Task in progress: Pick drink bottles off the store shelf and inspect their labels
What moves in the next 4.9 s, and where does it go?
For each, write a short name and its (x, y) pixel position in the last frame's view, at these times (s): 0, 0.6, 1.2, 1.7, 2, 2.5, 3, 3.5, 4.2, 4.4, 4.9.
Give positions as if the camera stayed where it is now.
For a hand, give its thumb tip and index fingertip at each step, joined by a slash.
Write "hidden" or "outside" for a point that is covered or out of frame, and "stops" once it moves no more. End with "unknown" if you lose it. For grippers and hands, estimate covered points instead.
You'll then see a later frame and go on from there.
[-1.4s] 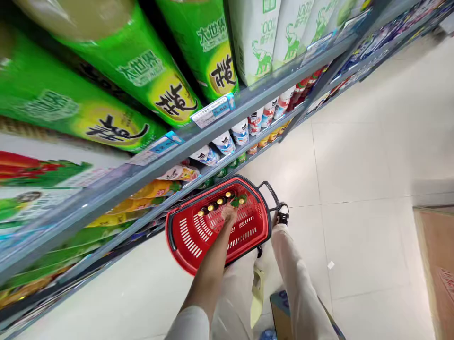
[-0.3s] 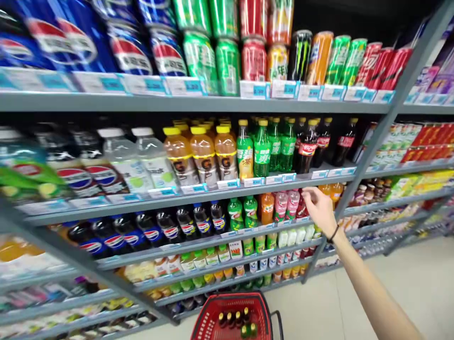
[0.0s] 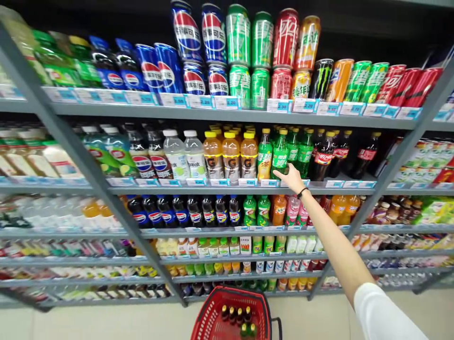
green Sprite bottle with yellow cap: (280, 155) (277, 201) (203, 282) (188, 288) (191, 287) (205, 291) (246, 310) (288, 314) (290, 318) (288, 316) (275, 309)
right hand: (275, 171)/(282, 165) (266, 223)/(275, 206) (227, 326)/(207, 332) outside/(208, 331) outside/(231, 312) outside/(246, 319) outside outside/(318, 325) outside/(302, 326) outside/(302, 319) outside/(301, 325)

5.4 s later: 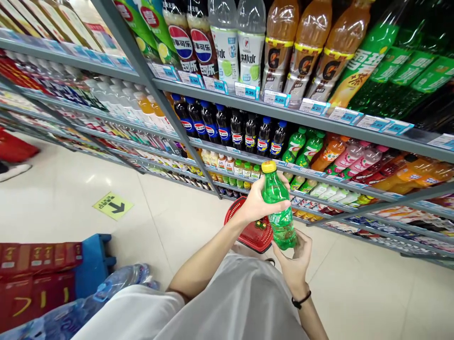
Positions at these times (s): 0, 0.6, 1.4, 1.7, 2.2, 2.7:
green Sprite bottle with yellow cap: (279, 208) (241, 193) (231, 184) (233, 180) stops
left hand: (294, 209)/(284, 184) (241, 190)/(244, 169) (218, 179)/(240, 155) (226, 176)/(237, 154) (213, 176)/(234, 148) (227, 189)/(230, 148)
right hand: (274, 241)/(293, 231) (234, 224)/(254, 220) (232, 222)/(223, 216) (218, 214)/(243, 205) (233, 211)/(212, 214) (229, 211)/(227, 207)

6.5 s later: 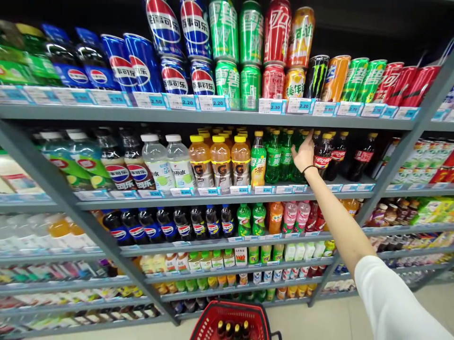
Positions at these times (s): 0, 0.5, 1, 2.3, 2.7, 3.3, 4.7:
green Sprite bottle with yellow cap: (301, 154) (297, 162) (271, 244) (125, 311) (119, 307) (106, 310) (100, 327)
right hand: (295, 147)/(311, 132) (289, 156)/(295, 154) (285, 198)/(277, 206) outside outside/(157, 336) outside/(143, 333) outside

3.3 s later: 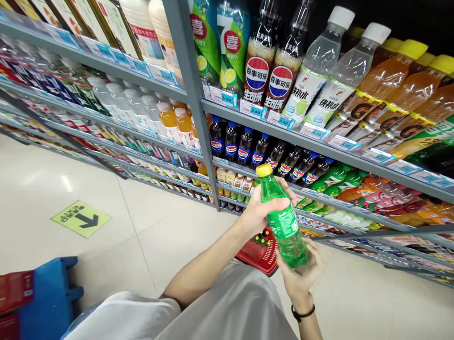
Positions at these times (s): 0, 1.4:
green Sprite bottle with yellow cap: (282, 218) (283, 228)
left hand: (291, 204)/(286, 187) (297, 225)/(293, 206)
right hand: (278, 252)/(305, 243) (278, 262)/(303, 255)

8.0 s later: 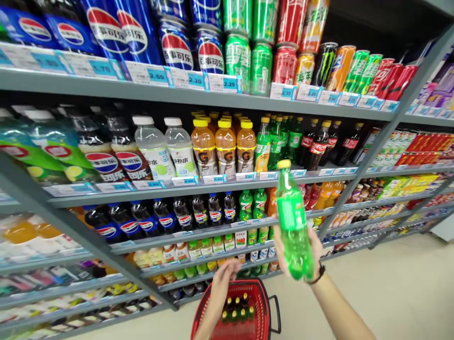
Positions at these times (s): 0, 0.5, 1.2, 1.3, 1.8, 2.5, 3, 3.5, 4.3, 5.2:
green Sprite bottle with yellow cap: (294, 222) (239, 267) (218, 284) (218, 283) (213, 276) (212, 274) (202, 284) (204, 285) (202, 281) (205, 263)
left hand: (236, 264)/(241, 266) (239, 262)/(237, 245) (217, 277)/(217, 248) (215, 276)/(215, 248) (203, 265)/(208, 244) (193, 258)/(201, 243) (173, 275)/(193, 236) (182, 281)/(193, 253) (180, 264)/(198, 240) (198, 261)/(190, 237)
right hand: (304, 227)/(275, 224) (253, 294)/(239, 291) (241, 295)/outside (242, 293)/(214, 338) (243, 296)/(219, 322) (232, 315)/(246, 282) (244, 302)/(222, 323) (227, 324)/(235, 295) (216, 337)/(231, 295) (217, 311)/(232, 279)

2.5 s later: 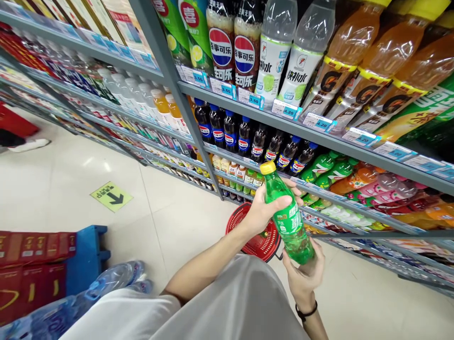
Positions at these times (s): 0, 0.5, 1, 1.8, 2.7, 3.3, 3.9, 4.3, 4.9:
green Sprite bottle with yellow cap: (287, 216) (281, 220) (282, 222) (279, 217) (280, 202) (285, 221) (284, 225) (281, 223) (268, 212)
left hand: (293, 200)/(293, 187) (277, 206)/(289, 175) (287, 218)/(289, 193) (277, 195)/(286, 180) (288, 201)/(274, 171) (305, 230)/(290, 186) (306, 224)/(290, 189) (285, 196)/(278, 183) (255, 181)/(264, 168)
right hand: (284, 251)/(309, 241) (308, 258)/(278, 252) (280, 254)/(304, 248) (275, 259)/(294, 241) (278, 242)/(292, 227) (292, 239)/(264, 257) (285, 245)/(267, 280) (291, 248)/(276, 290) (280, 253)/(277, 246)

